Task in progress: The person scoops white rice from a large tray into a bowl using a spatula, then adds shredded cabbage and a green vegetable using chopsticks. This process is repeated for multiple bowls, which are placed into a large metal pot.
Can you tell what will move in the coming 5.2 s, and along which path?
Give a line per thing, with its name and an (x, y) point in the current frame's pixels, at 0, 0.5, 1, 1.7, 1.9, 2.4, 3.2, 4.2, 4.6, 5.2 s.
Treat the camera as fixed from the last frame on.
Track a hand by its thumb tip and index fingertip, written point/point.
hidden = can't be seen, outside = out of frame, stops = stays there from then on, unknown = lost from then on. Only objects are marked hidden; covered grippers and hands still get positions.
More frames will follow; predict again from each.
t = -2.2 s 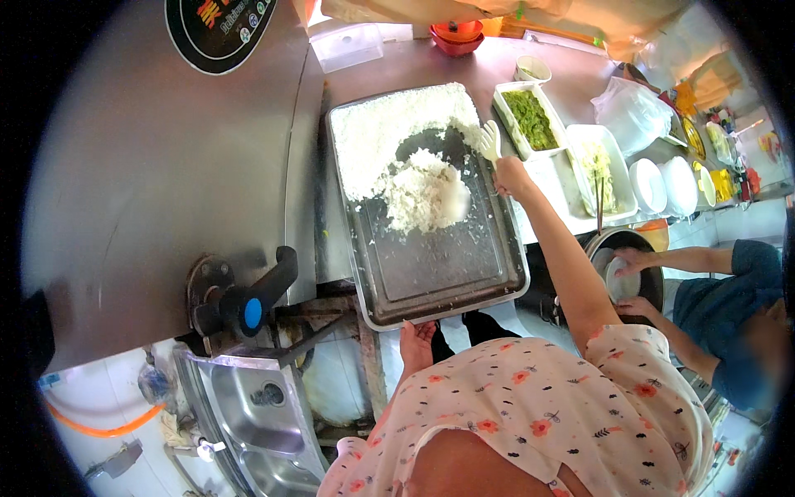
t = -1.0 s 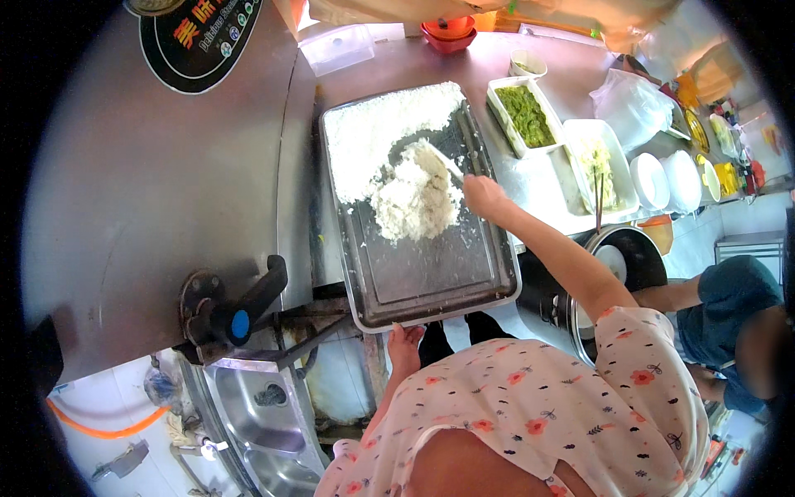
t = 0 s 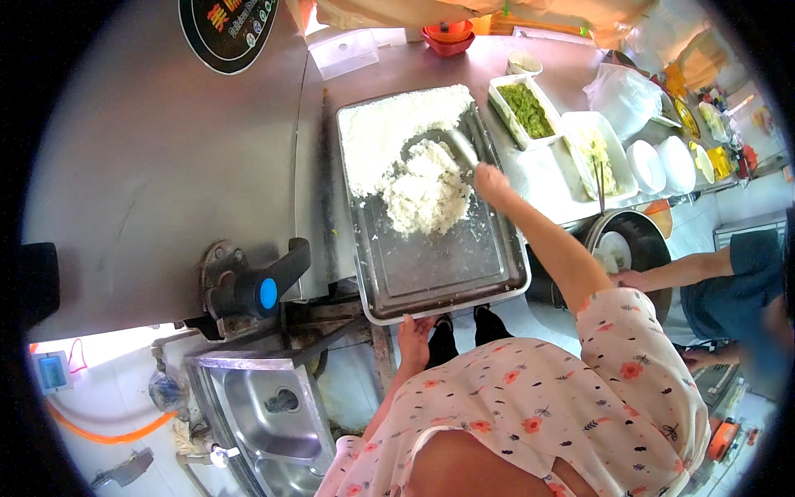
white slotted rice spatula: (466, 150) (451, 176) (445, 141) (428, 173) (458, 147) (462, 169) (439, 166) (428, 184) (411, 191) (419, 177)
left hand: (409, 314)/(418, 313) (407, 314)/(418, 312) (403, 312)/(414, 311) (400, 317)/(411, 317) (405, 309)/(415, 309) (424, 308)/(433, 308) (430, 313)/(440, 312) (438, 312)/(447, 313) (434, 311)/(447, 311) (423, 314)/(434, 308)
right hand: (483, 177)/(484, 180) (480, 191)/(470, 179) (465, 156)/(462, 154) (456, 183)/(449, 177) (476, 164)/(470, 159) (484, 182)/(485, 185) (460, 178)/(459, 180) (456, 196)/(454, 192) (430, 200)/(434, 197) (439, 199)/(437, 201)

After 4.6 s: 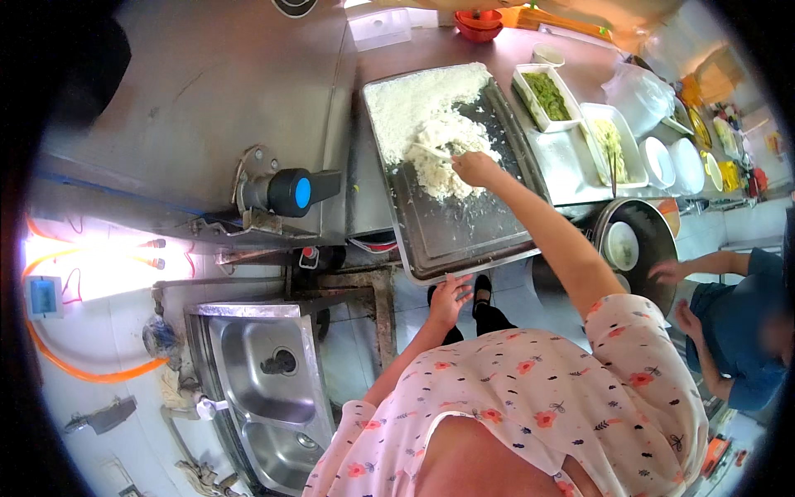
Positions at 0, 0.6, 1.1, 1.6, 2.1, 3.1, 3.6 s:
white slotted rice spatula: (437, 154) (447, 139) (467, 152) (456, 158) (455, 134) (449, 147) (455, 157)
right hand: (455, 163)/(458, 163) (464, 161)/(462, 165) (473, 172)/(475, 170) (482, 170)/(480, 167) (470, 142)/(475, 146) (479, 160)/(476, 154) (481, 161)/(482, 158)

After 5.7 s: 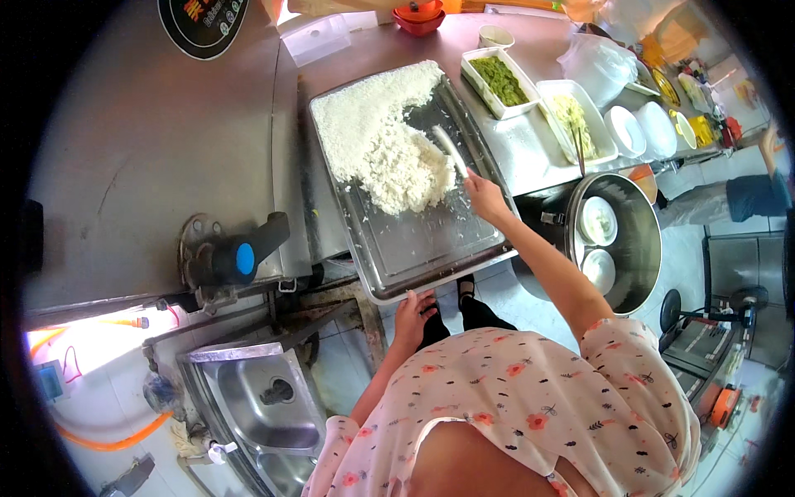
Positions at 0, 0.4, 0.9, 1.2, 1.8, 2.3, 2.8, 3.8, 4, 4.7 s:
white slotted rice spatula: (453, 155) (480, 196) (493, 196) (499, 212) (499, 212) (499, 212) (499, 212) (499, 212) (499, 212) (481, 214)
white disposable bowl: (626, 130) (626, 130) (626, 130) (626, 130) (633, 135) (633, 130) (629, 130) (645, 145) (642, 152) (419, 281)
left hand: (410, 292)/(429, 293) (410, 290)/(429, 291) (406, 289)/(421, 290) (396, 291)/(409, 290) (425, 304)/(436, 307) (450, 299)/(460, 301) (456, 299)/(462, 300) (462, 296)/(468, 297) (478, 285)/(481, 285) (400, 310)/(399, 299)
right hand: (466, 183)/(466, 176) (493, 228)/(496, 213) (515, 212)/(512, 189) (577, 206)/(573, 204) (628, 156)/(627, 150) (628, 149)/(624, 148) (643, 139)/(639, 141) (648, 174)/(646, 168) (638, 192)/(640, 185) (503, 247)/(504, 232)

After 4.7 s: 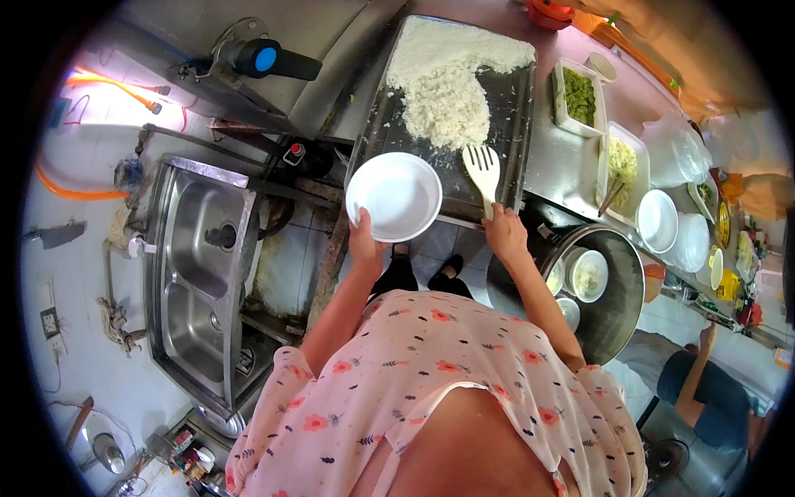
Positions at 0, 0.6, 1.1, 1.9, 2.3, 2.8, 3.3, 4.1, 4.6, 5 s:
white slotted rice spatula: (486, 180) (487, 145) (473, 136) (457, 160) (456, 138) (472, 124) (434, 156) (504, 170) (462, 134) (471, 118)
white disposable bowl: (394, 196) (370, 175) (380, 171) (404, 191) (399, 184) (419, 118) (427, 129) (401, 133) (389, 141) (402, 112)
left hand: (362, 209)/(369, 204) (338, 190)/(349, 185) (345, 183)/(360, 180) (376, 192)/(379, 187) (373, 180)/(374, 182) (389, 117)/(395, 123) (387, 132)/(401, 134) (362, 140)/(375, 138) (351, 152)/(364, 148) (371, 119)/(379, 118)
right hand: (487, 220)/(496, 209) (495, 170)/(497, 166) (487, 163)/(487, 165) (467, 177)/(460, 185) (461, 148)/(453, 154) (479, 153)/(481, 153) (467, 199)/(467, 190) (513, 189)/(508, 203) (470, 153)/(461, 157) (481, 144)/(476, 147)

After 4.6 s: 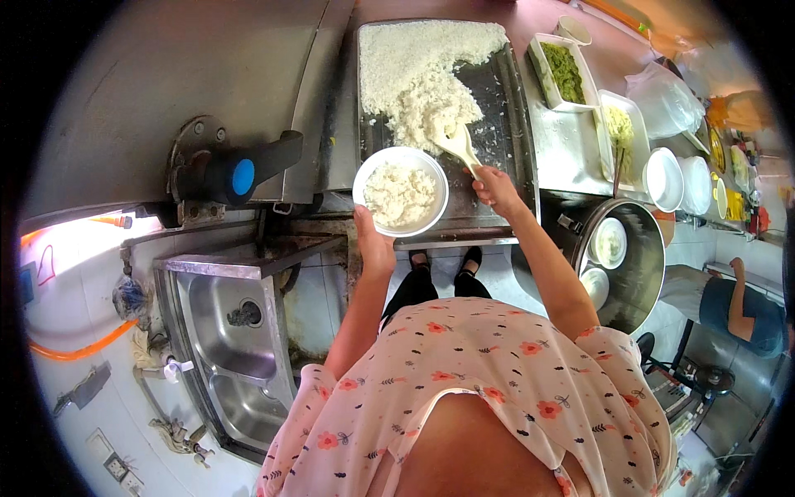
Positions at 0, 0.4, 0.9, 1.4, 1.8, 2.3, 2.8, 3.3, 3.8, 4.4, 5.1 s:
white slotted rice spatula: (462, 148) (473, 136) (451, 176) (492, 140) (456, 167) (458, 141) (431, 175) (498, 176) (455, 141) (440, 157) (496, 165)
white disposable bowl: (400, 191) (405, 154) (432, 143) (419, 170) (384, 206) (391, 177) (413, 153) (405, 163) (397, 183) (410, 153) (422, 159)
left hand: (359, 208)/(368, 194) (368, 166)/(373, 158) (384, 158)/(401, 143) (376, 186)/(396, 172) (350, 227)/(360, 206) (356, 194)/(371, 178) (372, 168)/(393, 155) (366, 180)/(388, 165) (357, 204)/(376, 188) (370, 170)/(388, 160) (380, 172)/(399, 162)
right hand: (478, 167)/(468, 173) (494, 165)/(488, 167) (501, 222)/(496, 201) (516, 185)/(514, 187) (474, 190)/(466, 192) (477, 172)/(471, 172) (486, 214)/(480, 193) (519, 210)/(517, 210) (466, 159)/(460, 162) (484, 198)/(484, 179) (516, 221)/(517, 209)

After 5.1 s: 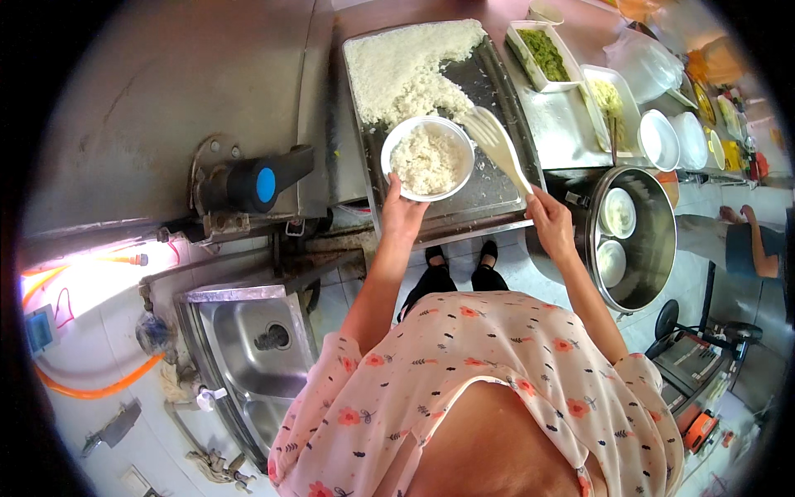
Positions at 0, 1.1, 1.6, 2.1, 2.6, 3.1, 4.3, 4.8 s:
white slotted rice spatula: (499, 150) (557, 197) stops
white disposable bowl: (427, 158) (508, 168) hidden hidden hidden (544, 152) (585, 112) (579, 121)
pair of dark chopsticks: (614, 139) (629, 131) (649, 112) (647, 130) (628, 108) (637, 115) (655, 120) (654, 124)
left hand: (390, 176)/(406, 165) (473, 177)/(483, 169) unknown
right hand: (527, 201)/(526, 191) (608, 155)/(610, 148) (647, 104)/(646, 111) (650, 129)/(645, 134) (633, 112)/(624, 113) (641, 123)/(635, 124) (662, 119)/(655, 122) (661, 121)/(654, 126)

